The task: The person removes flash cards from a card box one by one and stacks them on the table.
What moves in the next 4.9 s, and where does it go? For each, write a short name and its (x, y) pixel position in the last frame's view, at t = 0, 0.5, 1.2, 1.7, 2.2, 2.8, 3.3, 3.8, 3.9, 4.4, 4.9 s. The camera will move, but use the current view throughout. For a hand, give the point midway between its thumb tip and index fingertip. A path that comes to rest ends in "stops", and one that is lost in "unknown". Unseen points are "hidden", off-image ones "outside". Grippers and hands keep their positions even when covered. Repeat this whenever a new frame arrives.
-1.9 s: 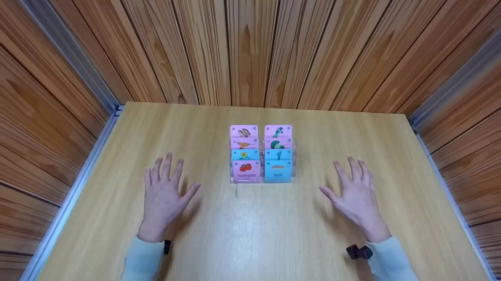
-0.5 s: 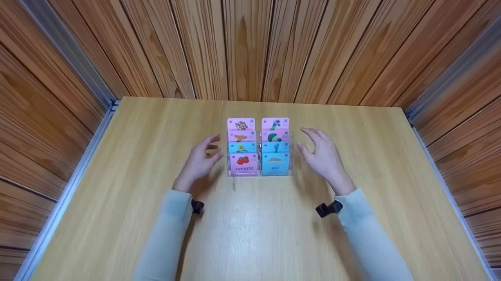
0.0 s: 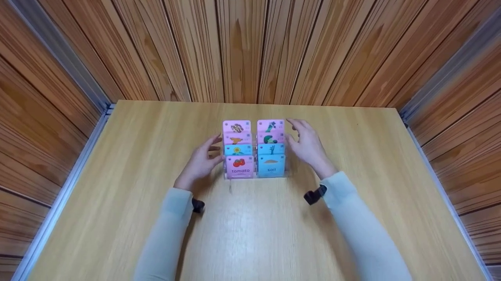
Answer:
pink cucumber flash card: (271, 126) (271, 126) (272, 128) (276, 126) (290, 124) (316, 144) (320, 167) (323, 178) (323, 179) (322, 180) (318, 181)
right hand: (289, 127) (285, 123) (287, 126) (293, 123) (309, 120) (335, 142) (337, 163) (340, 174) (340, 175) (340, 177) (332, 163)

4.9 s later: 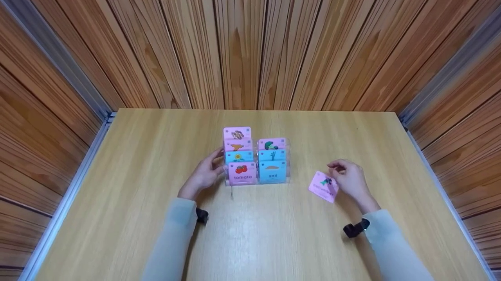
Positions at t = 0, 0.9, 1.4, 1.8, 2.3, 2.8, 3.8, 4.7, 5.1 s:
pink broccoli flash card: (272, 145) (272, 145) (271, 146) (272, 149) (277, 145) (291, 143) (319, 158) (327, 176) (327, 180)
right hand: (333, 168) (296, 147) (288, 145) (286, 148) (294, 145) (308, 142) (336, 156) (345, 171) (344, 175)

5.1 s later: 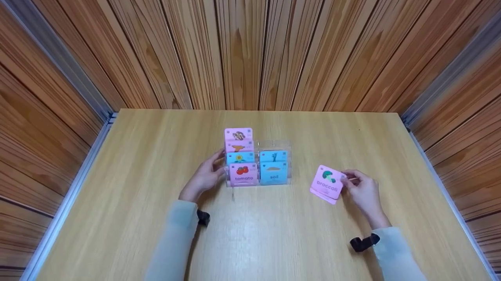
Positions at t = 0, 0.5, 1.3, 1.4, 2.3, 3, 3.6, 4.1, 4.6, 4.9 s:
right hand: (346, 177) (346, 182) (344, 185) (344, 185) (337, 176) (302, 165) (291, 160) (288, 161) (288, 164) (294, 160)

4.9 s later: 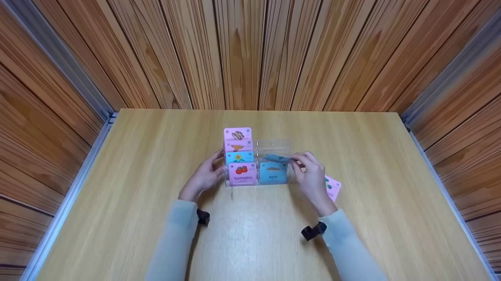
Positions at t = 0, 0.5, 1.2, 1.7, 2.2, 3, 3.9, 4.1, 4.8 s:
blue bamboo flash card: (277, 158) (298, 156) (324, 171) (324, 184) stops
right hand: (293, 160) (316, 159) (344, 170) (344, 179) (341, 183) (340, 177) (312, 172) (302, 171) (284, 170)

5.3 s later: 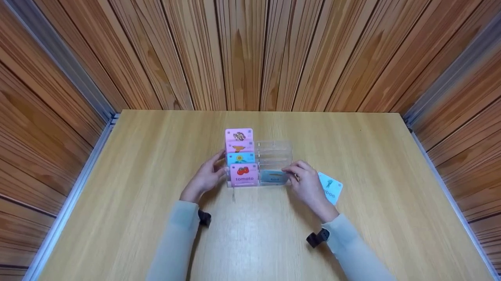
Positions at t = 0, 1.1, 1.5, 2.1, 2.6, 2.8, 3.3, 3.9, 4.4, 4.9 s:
blue soil flash card: (273, 176) (304, 171) (325, 176) (325, 186) (324, 188) (323, 187) (327, 179) stops
right hand: (289, 173) (323, 172) (345, 173) (344, 179) (342, 181) (341, 179) (322, 160) (273, 139) (252, 132) (253, 136)

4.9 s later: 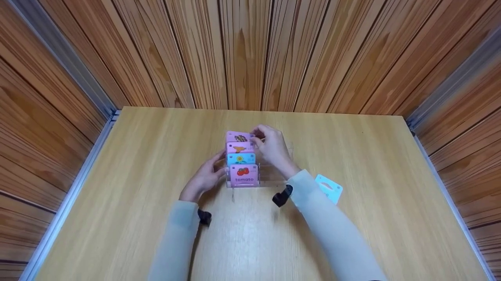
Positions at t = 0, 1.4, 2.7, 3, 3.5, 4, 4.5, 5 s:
pink mushroom flash card: (240, 137) (298, 152) (328, 188) (326, 189) stops
right hand: (253, 137) (318, 151) (347, 183) (345, 185) (343, 186) (342, 182) (321, 167) (286, 155)

